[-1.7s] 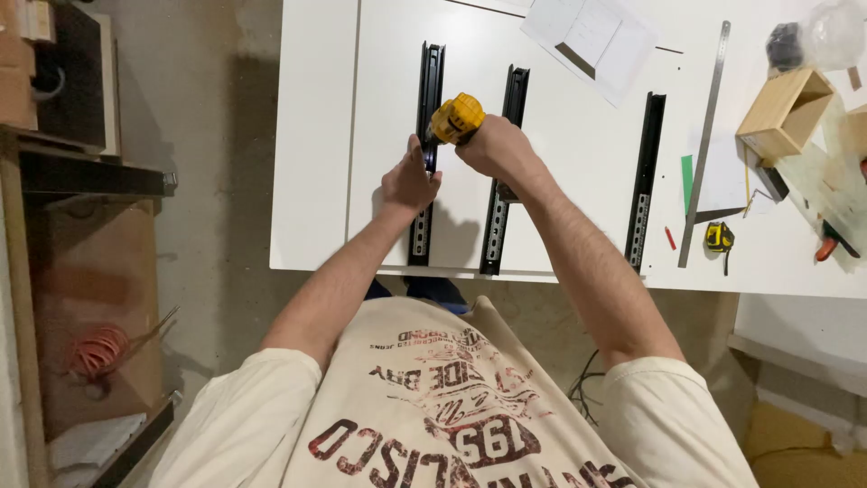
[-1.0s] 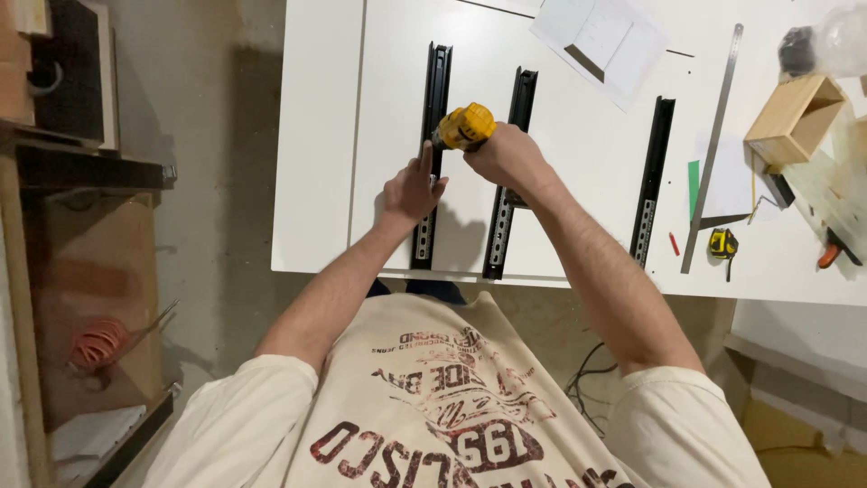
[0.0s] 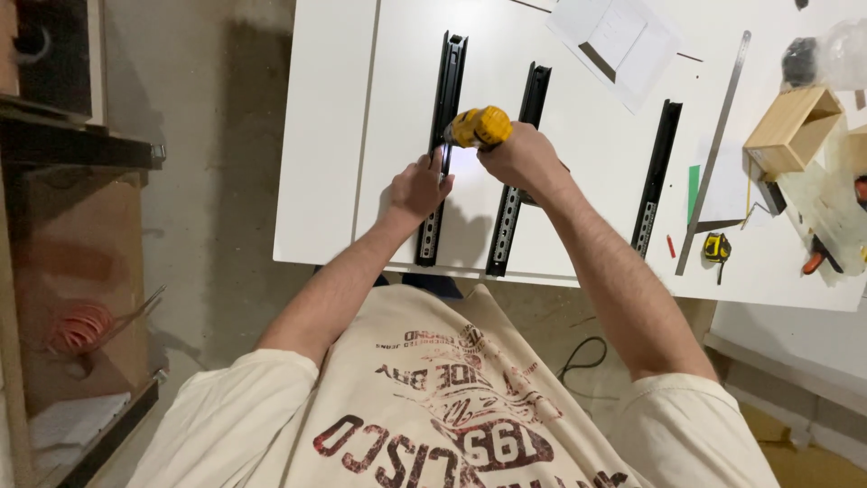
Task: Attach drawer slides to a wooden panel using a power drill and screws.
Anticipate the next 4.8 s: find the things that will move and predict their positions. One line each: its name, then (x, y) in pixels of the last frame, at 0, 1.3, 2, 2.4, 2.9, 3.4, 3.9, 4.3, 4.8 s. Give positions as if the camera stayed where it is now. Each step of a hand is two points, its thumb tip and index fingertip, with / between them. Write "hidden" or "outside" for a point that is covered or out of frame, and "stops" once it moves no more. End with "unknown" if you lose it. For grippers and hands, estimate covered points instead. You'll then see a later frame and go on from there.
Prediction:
yellow cordless drill: (480, 129) (500, 254) (474, 281) (457, 279) (456, 275) (510, 335) (556, 347) (587, 316) (626, 313)
left hand: (451, 179)/(438, 151) (448, 182)/(437, 149) (449, 181)/(438, 149) (451, 178)/(440, 147) (450, 175)/(440, 146) (450, 179)/(438, 148) (455, 160)/(454, 155) (448, 148)/(458, 149) (471, 147)/(470, 149)
right hand: (482, 147)/(496, 157) (486, 275)/(498, 274) (461, 298)/(479, 308) (459, 295)/(471, 298) (466, 296)/(468, 286) (491, 346)/(499, 337) (530, 344)/(525, 358) (568, 327)/(574, 315) (609, 317)/(612, 321)

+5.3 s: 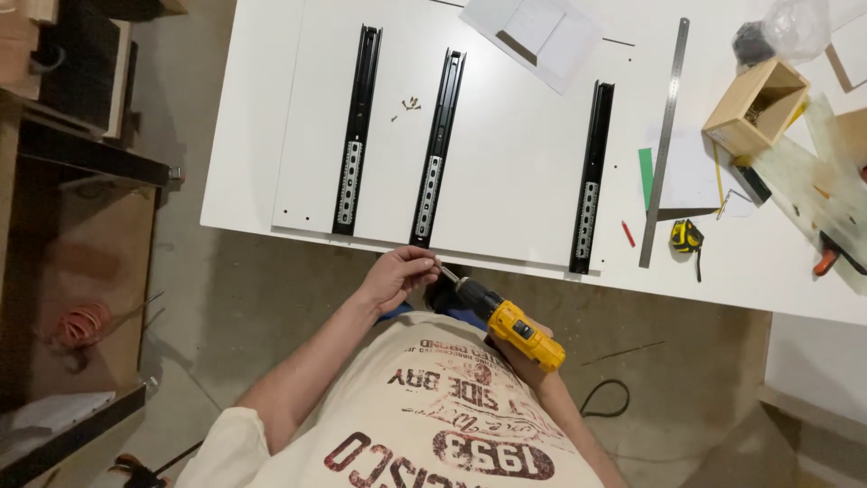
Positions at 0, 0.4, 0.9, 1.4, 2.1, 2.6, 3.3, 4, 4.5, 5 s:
yellow cordless drill: (518, 329) (514, 360) (546, 365) (562, 364) (525, 354) (516, 348) (523, 330) (520, 331) (507, 336) (506, 334)
black metal drawer slide: (438, 148) (438, 148) (435, 150) (461, 156) (433, 146) stops
small brass screw: (438, 264) (425, 300) (468, 285) (484, 292) (449, 276) (448, 266) (452, 257) (448, 259) (437, 265) (435, 265)
left hand: (430, 263)/(432, 256) (419, 302)/(425, 293) (437, 183)/(411, 158) (469, 184)/(446, 149) (438, 174)/(418, 139) (430, 172)/(421, 140) (428, 167)/(431, 141) (428, 165)/(430, 142) (440, 163)/(418, 127) (437, 167)/(418, 130)
right hand: (494, 335)/(503, 330) (487, 361)/(492, 349) (518, 359)/(523, 357) (534, 356)/(536, 352) (495, 346)/(499, 341) (481, 345)/(486, 339) (492, 328)/(498, 321) (488, 326)/(494, 318) (485, 334)/(491, 325) (482, 333)/(489, 323)

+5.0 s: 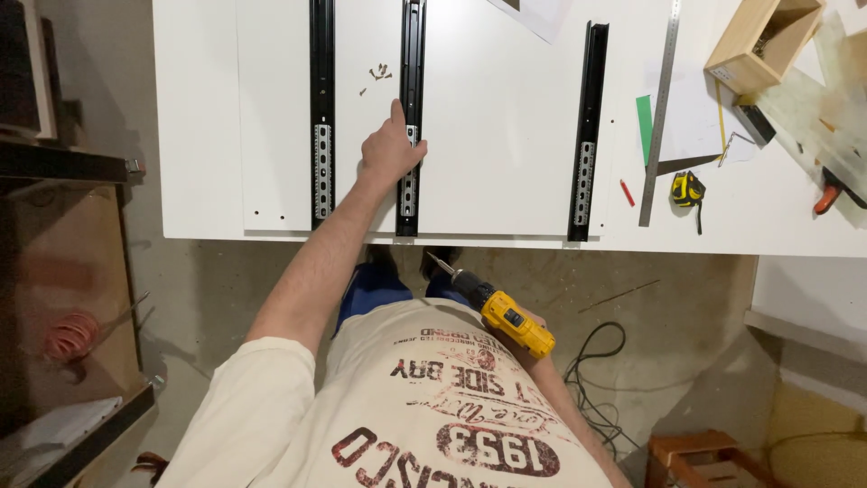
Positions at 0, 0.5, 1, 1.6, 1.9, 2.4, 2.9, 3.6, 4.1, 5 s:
yellow cordless drill: (511, 319) (511, 317) (511, 319) (513, 313) (519, 306) (499, 285) (482, 306) (489, 296) (475, 279) (442, 234)
small brass screw: (429, 253) (429, 254) (430, 253) (432, 249) (436, 245) (427, 239) (424, 241) (422, 231) (416, 221) hidden
left hand: (420, 144)/(394, 103) (420, 139)/(395, 99) (424, 138)/(397, 98) (423, 139)/(396, 98) (422, 138)/(395, 98) (420, 141)/(394, 102) (422, 141)/(395, 100) (416, 88)/(370, 65) (433, 132)/(393, 93) (432, 133)/(396, 91)
right hand: (485, 320)/(491, 308) (487, 321)/(493, 307) (485, 322)/(492, 308) (486, 317)/(493, 301) (494, 314)/(499, 298) (486, 297)/(490, 282) (464, 310)/(471, 307) (467, 306)/(481, 284) (459, 292)/(470, 272) (432, 251)/(451, 254)

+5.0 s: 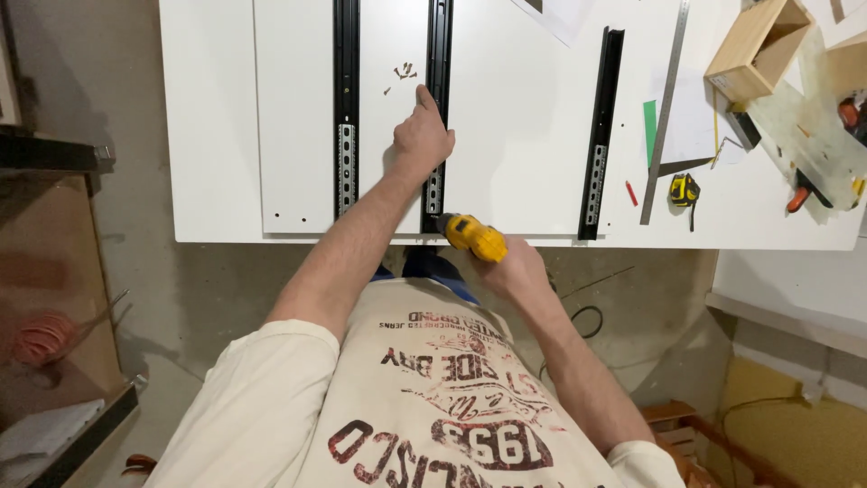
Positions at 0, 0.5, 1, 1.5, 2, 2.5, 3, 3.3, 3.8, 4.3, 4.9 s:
yellow cordless drill: (473, 236) (468, 228) (472, 227) (466, 232) (465, 238) (534, 280) (548, 293) (547, 285) (552, 277) (546, 191) (490, 83)
small brass screw: (386, 91) (386, 91) (386, 91) (386, 91) (386, 91) (386, 91) (431, 143) (460, 176) (474, 202) (486, 142) hidden
left hand: (453, 132)/(417, 88) (451, 132)/(417, 87) (449, 133)/(417, 88) (450, 132)/(417, 88) (448, 132)/(416, 87) (450, 130)/(416, 90) (388, 100)/(388, 103) (456, 187)/(455, 175) (463, 194)/(462, 190) (447, 125)/(416, 106) (447, 127)/(426, 94)
right hand: (465, 253)/(480, 255) (470, 244)/(479, 246) (475, 247)/(485, 243) (472, 254)/(476, 244) (471, 258)/(476, 247) (520, 291)/(527, 305) (529, 300)/(532, 295) (527, 289)/(533, 275) (530, 277)/(532, 272) (528, 209)/(540, 208) (489, 107)/(514, 122)

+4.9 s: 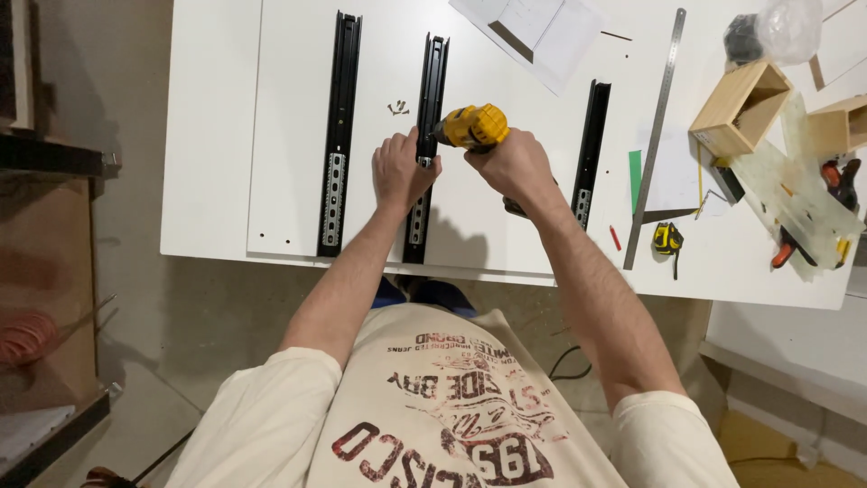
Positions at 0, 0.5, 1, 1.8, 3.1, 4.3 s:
yellow cordless drill: (471, 127) (465, 123) (455, 111) stops
left hand: (435, 163)/(416, 131) (435, 160)/(416, 132) (433, 159)/(416, 132) (433, 161)/(415, 132) (385, 145)/(381, 140) (439, 165)/(418, 148)
right hand: (469, 150)/(493, 165) (462, 145)/(485, 157) (462, 138)/(475, 143) stops

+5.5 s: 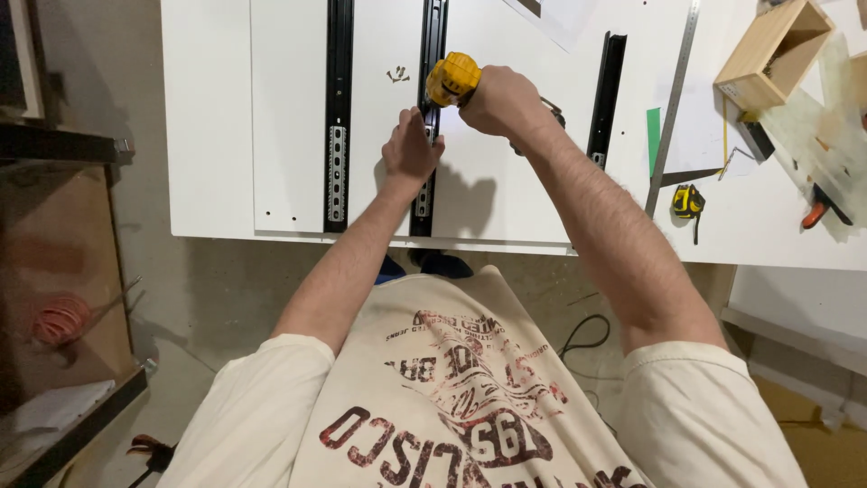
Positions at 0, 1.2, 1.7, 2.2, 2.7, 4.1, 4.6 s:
yellow cordless drill: (452, 80) (487, 116) (507, 263) (478, 252) (453, 244) (460, 244) (476, 127)
left hand: (444, 137)/(419, 115) (441, 138)/(413, 108) (282, 138)/(264, 126) (420, 179)/(400, 149) (439, 162)/(415, 122) (439, 165)/(415, 121) (426, 168)/(423, 141)
right hand: (478, 104)/(480, 109) (485, 140)/(501, 147) (491, 280)/(500, 270) (467, 268)/(478, 260) (446, 262)/(466, 259) (462, 277)/(469, 259) (471, 155)/(487, 163)

